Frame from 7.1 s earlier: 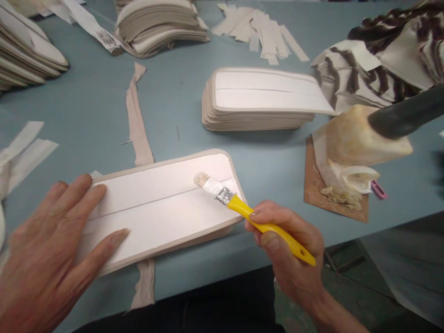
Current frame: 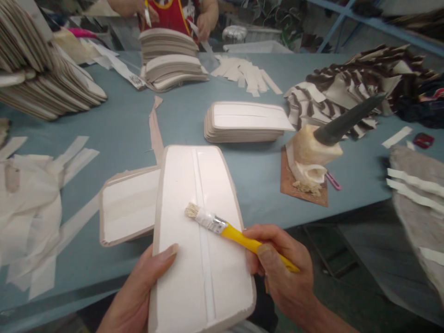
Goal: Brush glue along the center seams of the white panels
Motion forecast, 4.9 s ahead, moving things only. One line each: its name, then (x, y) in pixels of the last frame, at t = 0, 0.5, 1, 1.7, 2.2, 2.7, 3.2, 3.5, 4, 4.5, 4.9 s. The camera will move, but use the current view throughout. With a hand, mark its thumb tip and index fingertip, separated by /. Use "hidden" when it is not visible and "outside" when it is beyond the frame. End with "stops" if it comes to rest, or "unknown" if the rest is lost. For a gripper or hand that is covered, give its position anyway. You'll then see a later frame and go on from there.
yellow-handled glue brush: (239, 238) (225, 248) (232, 276) (245, 246) (232, 252) (224, 264) (219, 248) (228, 243) (227, 234) (225, 225) (224, 229)
white panel with center seam: (203, 233) (199, 244) (206, 235) (200, 219) (194, 207) (184, 208) (187, 207) (188, 202) (191, 200) (187, 209) (187, 210)
white fabric strip: (206, 219) (193, 221) (201, 249) (203, 231) (196, 254) (186, 256) (187, 243) (197, 244) (199, 233) (200, 223) (196, 226)
left hand: (184, 244)/(184, 226) (184, 233)/(195, 220) (188, 222)/(198, 215) (178, 214)/(186, 202) (176, 212)/(185, 197) (178, 214)/(177, 194) (172, 202)/(177, 192) (171, 199)/(177, 191) (179, 207)/(180, 196) (177, 207)/(179, 196) (177, 213)/(180, 199)
right hand: (252, 241)/(240, 240) (235, 274)/(222, 263) (259, 320)/(237, 319) (261, 264)/(246, 259) (251, 233)/(232, 250) (248, 273)/(230, 268) (243, 261)/(233, 246) (247, 248)/(235, 242) (234, 229)/(244, 247) (234, 224)/(235, 232) (239, 233)/(236, 230)

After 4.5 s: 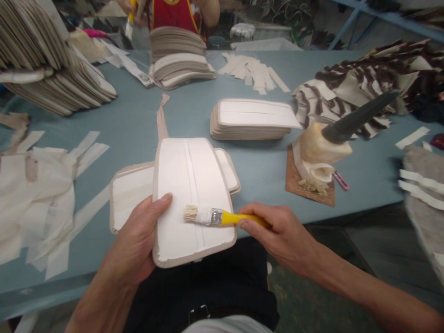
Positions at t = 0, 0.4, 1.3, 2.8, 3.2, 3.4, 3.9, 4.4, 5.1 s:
yellow-handled glue brush: (228, 218) (228, 220) (228, 221) (255, 162) (235, 173) (222, 186) (215, 196) (212, 202) (211, 190)
white panel with center seam: (192, 199) (193, 200) (198, 202) (162, 184) (163, 180) stops
white fabric strip: (204, 216) (201, 217) (199, 218) (227, 158) (198, 161) (181, 170) (172, 177) (171, 179) (172, 187)
left hand: (183, 197)/(184, 189) (182, 203)/(184, 191) (181, 201)/(184, 193) (141, 151)/(137, 149) (142, 164)/(135, 172) (144, 189)/(141, 192) (163, 185)/(165, 186) (159, 186)/(165, 189) (163, 198)/(167, 203)
right hand: (237, 217)/(238, 225) (242, 224)/(239, 222) (239, 222)/(238, 223) (271, 149)/(259, 163) (243, 175)/(238, 173) (222, 197)/(220, 186) (208, 204)/(205, 198) (201, 211)/(194, 204) (212, 182)/(213, 188)

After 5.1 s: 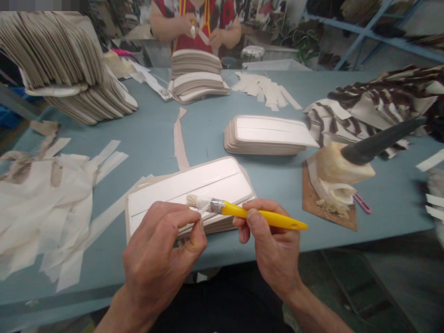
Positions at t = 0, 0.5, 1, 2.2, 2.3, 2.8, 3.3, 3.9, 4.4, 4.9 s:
yellow-handled glue brush: (244, 213) (242, 199) (249, 198) (235, 246) (233, 247) (235, 245) (239, 239) (229, 262) (215, 321) (206, 284)
white fabric strip: (203, 206) (211, 200) (224, 194) (199, 236) (196, 236) (198, 244) (193, 227) (188, 248) (178, 310) (181, 267)
left hand: (192, 215)/(198, 222) (195, 214)/(201, 219) (192, 206)/(189, 204) (191, 208)/(194, 208) (189, 207)/(193, 206) (175, 224)/(199, 225) (174, 215)/(186, 210) (168, 228)/(184, 226) (167, 252)/(178, 263) (178, 242)/(180, 250)
right hand: (248, 205)/(244, 210) (258, 192)/(248, 197) (265, 195)/(254, 199) (251, 225)/(240, 236) (250, 229)/(239, 238) (246, 225)/(239, 239) (254, 232)/(241, 238) (244, 268)/(234, 258) outside/(228, 306) (224, 304)/(218, 309)

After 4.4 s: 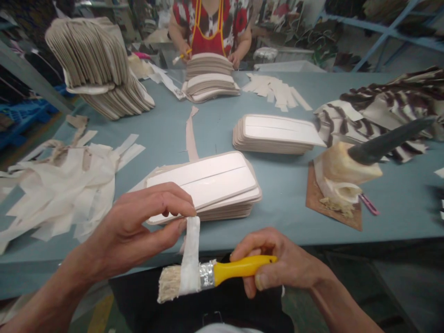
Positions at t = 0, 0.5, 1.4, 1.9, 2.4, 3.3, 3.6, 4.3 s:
yellow-handled glue brush: (219, 273) (211, 253) (236, 227) (224, 231) (219, 233) (214, 230) (213, 232) (203, 237)
white fabric strip: (191, 256) (192, 232) (206, 217) (191, 218) (183, 219) (176, 230) (175, 232) (165, 238)
left hand: (183, 213)/(192, 221) (192, 208)/(192, 216) (196, 223)/(182, 237) (176, 221)/(160, 237) (166, 223)/(150, 233) (156, 244)/(139, 257) (163, 251)/(150, 259) (146, 255)/(137, 261)
right hand: (256, 286)/(229, 266) (226, 269)/(221, 274) (243, 227)/(227, 246) (226, 233)/(217, 259) (224, 232)/(216, 267) (220, 226)/(210, 265) (220, 225)/(208, 263) (212, 239)/(212, 269)

